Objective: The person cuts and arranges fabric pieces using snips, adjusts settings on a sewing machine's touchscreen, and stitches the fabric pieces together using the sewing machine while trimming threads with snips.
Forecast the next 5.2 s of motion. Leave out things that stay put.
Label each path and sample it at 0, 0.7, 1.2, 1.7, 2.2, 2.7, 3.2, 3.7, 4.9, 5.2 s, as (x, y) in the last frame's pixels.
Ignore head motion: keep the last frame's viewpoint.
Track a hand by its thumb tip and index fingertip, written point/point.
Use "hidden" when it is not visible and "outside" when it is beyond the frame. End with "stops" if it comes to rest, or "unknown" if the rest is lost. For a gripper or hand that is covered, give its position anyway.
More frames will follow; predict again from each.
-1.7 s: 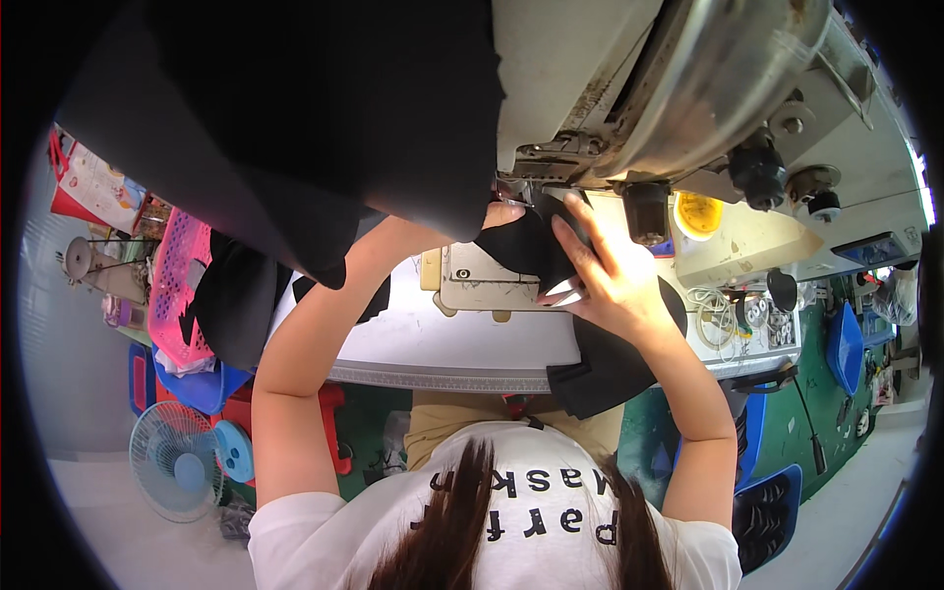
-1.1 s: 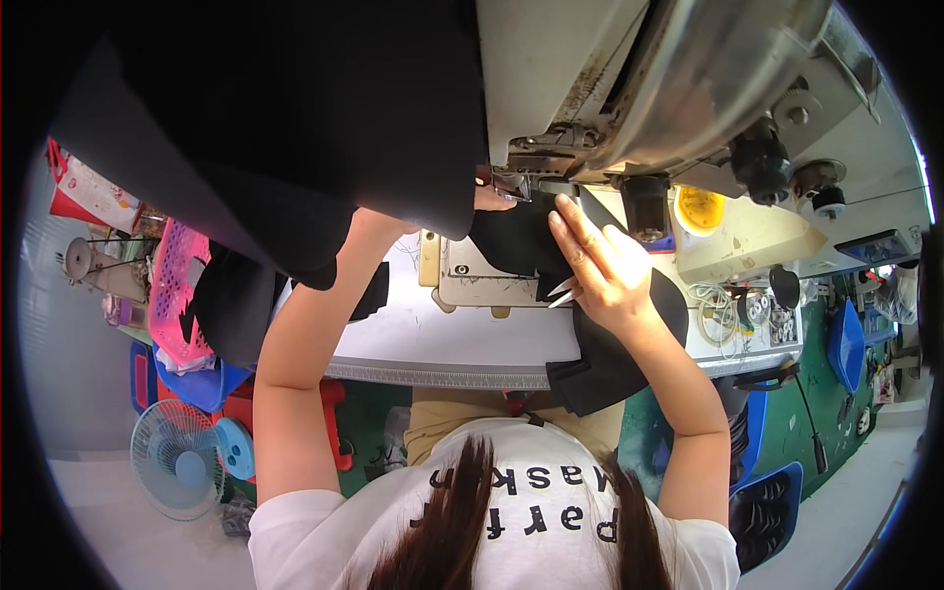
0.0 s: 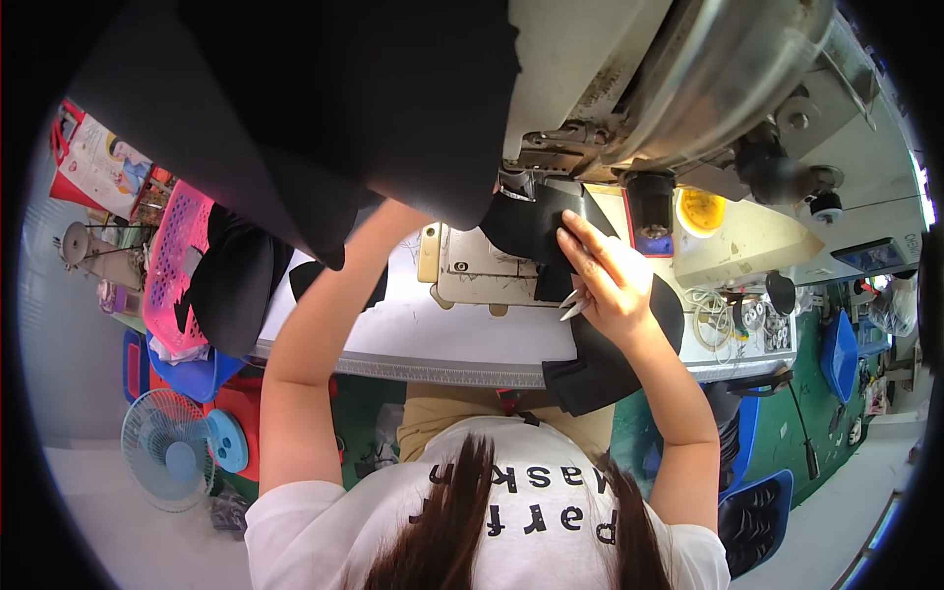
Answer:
metal thread snips: (575, 304) (586, 303) (608, 243) (603, 278) (584, 286) (594, 267) (653, 375) hidden hidden hidden
curved black fabric panel: (534, 224) (562, 213) (562, 195) (591, 193) hidden (210, 77) hidden hidden hidden hidden
curved black fabric panel: (605, 358) (605, 358) (605, 358) (605, 358) (605, 358) (605, 358) (630, 298) (698, 392) (583, 246) (581, 245)
small black fabric rectangle: hidden hidden hidden hidden (323, 293) (323, 293) (323, 293) (323, 293) (484, 245) (486, 242)
left hand: (480, 190)/(473, 167) (500, 237)/(517, 227) (499, 201)/(507, 193) (466, 128)/(468, 116) unknown
right hand: (579, 275)/(562, 232) (577, 273)/(561, 236) (606, 230)/(595, 205) (594, 274)/(595, 261) (589, 275)/(590, 266) (589, 268)/(594, 257) (660, 350)/(650, 334) (752, 305)/(755, 297) (594, 215)/(591, 200) (593, 210)/(594, 195)

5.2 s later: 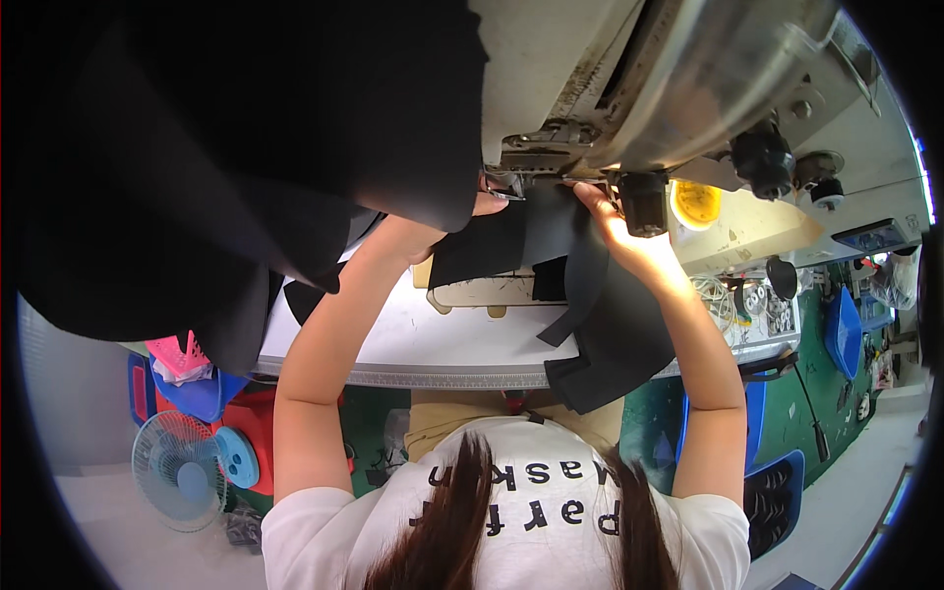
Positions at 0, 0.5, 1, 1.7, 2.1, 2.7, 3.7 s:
metal thread snips: hidden hidden hidden (576, 299) (586, 277) (555, 321) (570, 283)
curved black fabric panel: (575, 243) (574, 239) (570, 236) (575, 205) (544, 206) (563, 229) (523, 241)
small black fabric rectangle: (478, 248) (479, 247) (478, 242) (512, 226) hidden hidden hidden
left hand: (495, 204)/(497, 194) (497, 202)/(499, 193) (496, 198)/(501, 185) (494, 246)/(504, 245) (498, 235)/(508, 226) (470, 226)/(489, 200) (518, 218)/(501, 201)
right hand: (587, 204)/(586, 189) (593, 202)/(588, 190) (591, 199)/(593, 197) (571, 250)/(560, 229) (575, 244)/(553, 211) (549, 298)/(531, 266) (561, 267)/(551, 218)

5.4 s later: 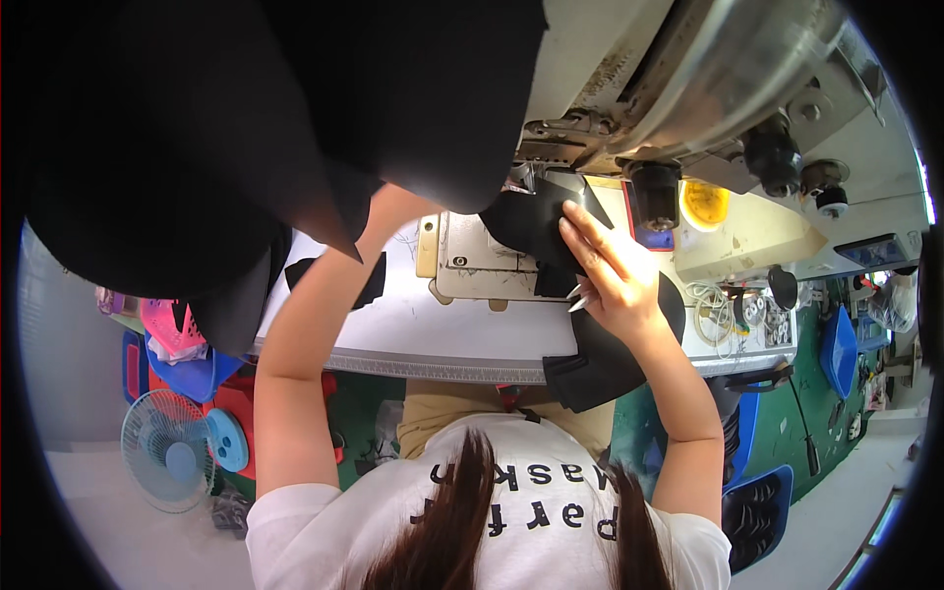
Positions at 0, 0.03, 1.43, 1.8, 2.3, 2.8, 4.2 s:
metal thread snips: (580, 298) (578, 301) (661, 256) (593, 279) (578, 277) (601, 277) (621, 221)
curved black fabric panel: (537, 221) (535, 221) (584, 204) (581, 189) (183, 30) (168, 98) hidden
curved black fabric panel: (605, 354) (605, 354) (605, 354) (605, 354) (605, 354) (605, 354) (583, 264)
left hand: (491, 201)/(483, 171) (494, 200)/(484, 167) (466, 152)/(471, 135) (424, 117)/(435, 101) unknown
right hand: (581, 273)/(561, 220) (582, 275)/(563, 224) (642, 246)/(632, 212) (587, 275)/(586, 256) (587, 267)/(587, 256) (593, 274)/(593, 265) (592, 208)/(587, 197)

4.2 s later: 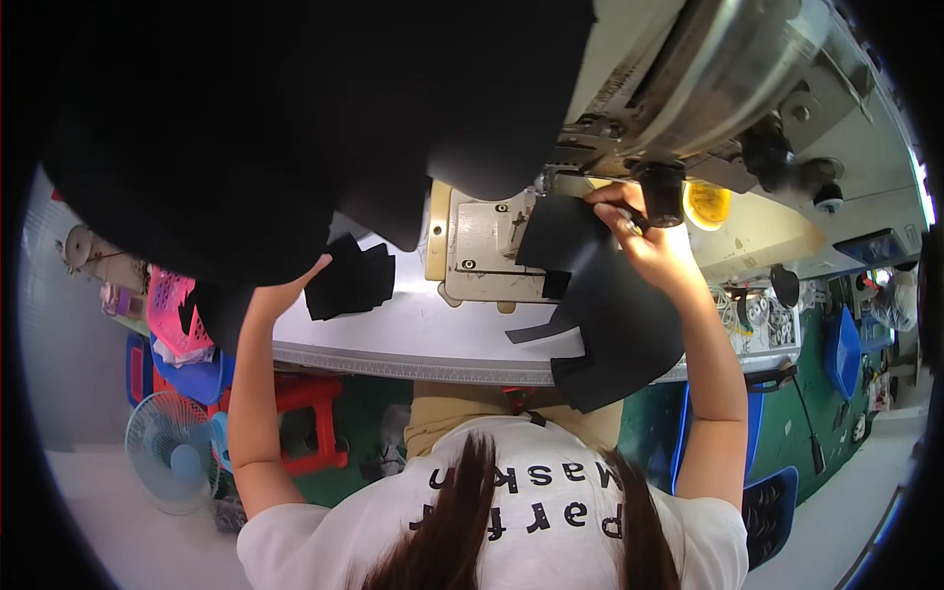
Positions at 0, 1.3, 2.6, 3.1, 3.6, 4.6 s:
metal thread snips: (628, 224) hidden (580, 302) (589, 273) (597, 267) (591, 249)
curved black fabric panel: (593, 265) (582, 238) (586, 204) (564, 198) (565, 274) (541, 247)
small black fabric rectangle: (350, 280) (493, 241) (532, 217) hidden hidden hidden
left hand: (327, 259)/(321, 244) (516, 197)/(518, 184) (514, 243)/(522, 235) (512, 229)/(524, 219) (512, 201)/(521, 190) (494, 230)/(502, 218)
right hand: (601, 211)/(596, 201) (602, 203)/(597, 194) (579, 270)/(567, 233) (585, 251)/(564, 209) (589, 244)/(574, 212) (593, 238)/(571, 215)

